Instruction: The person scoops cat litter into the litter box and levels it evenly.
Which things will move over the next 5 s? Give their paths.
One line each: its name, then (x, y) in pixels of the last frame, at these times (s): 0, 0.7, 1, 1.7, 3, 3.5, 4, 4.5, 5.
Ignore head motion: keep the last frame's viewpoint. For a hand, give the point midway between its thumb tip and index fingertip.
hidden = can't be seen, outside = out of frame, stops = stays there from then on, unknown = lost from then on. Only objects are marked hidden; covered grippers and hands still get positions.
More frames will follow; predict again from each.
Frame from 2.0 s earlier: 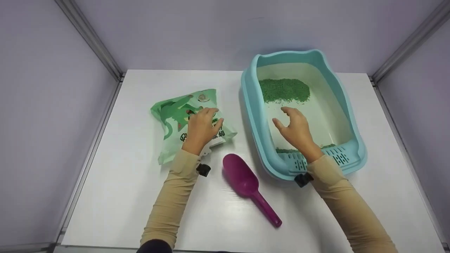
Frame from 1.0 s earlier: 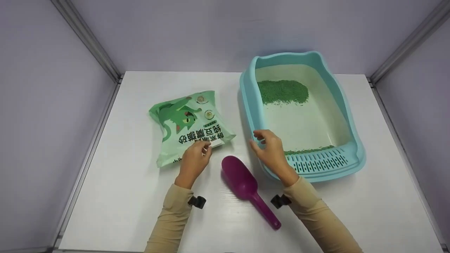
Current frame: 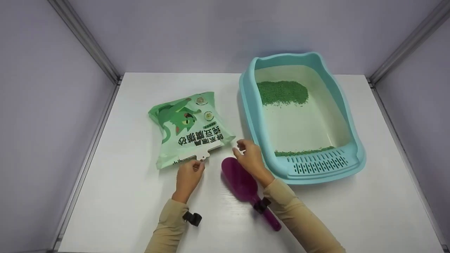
white bag clip: (200, 150) (200, 151) (201, 151) (201, 151) (201, 153) (202, 161) (202, 167) (201, 170) (198, 175)
left hand: (204, 163) (203, 160) (203, 159) (204, 157) (203, 161) (205, 167) (206, 173) (204, 175) (202, 180)

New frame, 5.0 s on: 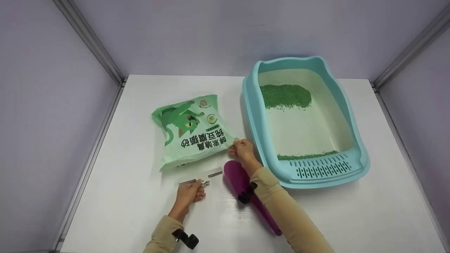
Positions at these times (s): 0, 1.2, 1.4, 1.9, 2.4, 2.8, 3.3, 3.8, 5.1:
left hand: (204, 183) (204, 189) (204, 188) (203, 188) (204, 180) (206, 170) (205, 153) (202, 149) (205, 155)

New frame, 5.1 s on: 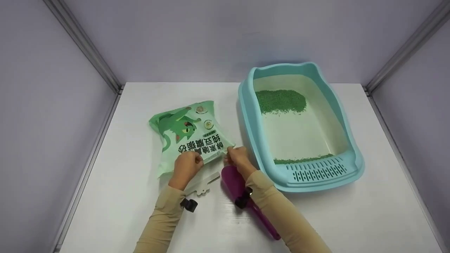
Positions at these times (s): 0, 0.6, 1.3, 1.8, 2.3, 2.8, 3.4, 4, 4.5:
left hand: (202, 160) (200, 155) (195, 148) (194, 147) (193, 149) (192, 148) (190, 142) stops
right hand: (229, 152) (233, 154) (234, 155) (230, 156) (225, 147) (227, 145) (227, 143) (225, 149) (228, 165)

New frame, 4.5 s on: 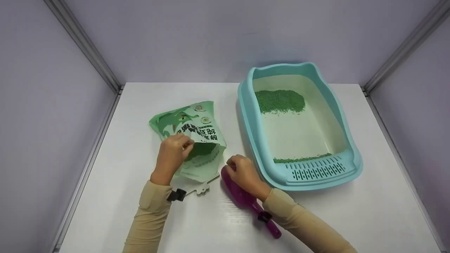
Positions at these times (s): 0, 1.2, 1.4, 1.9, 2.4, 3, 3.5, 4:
purple plastic scoop: (246, 197) (246, 197) (246, 197) (246, 196) (248, 194) (245, 192) (239, 190) (237, 188)
right hand: (228, 164) (257, 203) (262, 209) (260, 214) (262, 210) (260, 207) (256, 204) (254, 202)

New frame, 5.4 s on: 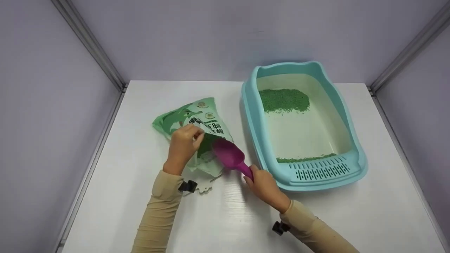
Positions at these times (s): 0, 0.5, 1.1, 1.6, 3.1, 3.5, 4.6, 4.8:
purple plastic scoop: (234, 160) (236, 152) (238, 157) (237, 156) (221, 144) (221, 144) (223, 149) (224, 150)
left hand: (204, 132) (211, 126) stops
right hand: (248, 174) (250, 167) (254, 169) (250, 166) (231, 155) (228, 155) (234, 164) (236, 167)

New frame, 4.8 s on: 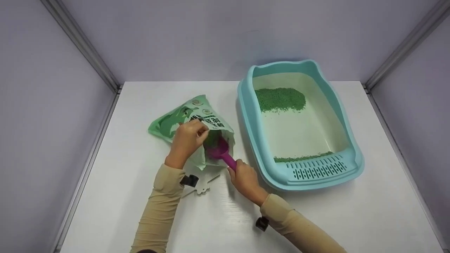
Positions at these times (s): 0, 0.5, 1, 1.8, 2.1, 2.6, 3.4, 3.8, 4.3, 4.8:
purple plastic scoop: (221, 150) (225, 154) (226, 158) (228, 160) (235, 160) (238, 159) (256, 147) (261, 144) (269, 135) (281, 127)
right hand: (233, 167) (239, 171) (240, 175) (248, 178) (255, 179) (261, 178) (278, 167) (282, 165) (288, 157) (299, 147)

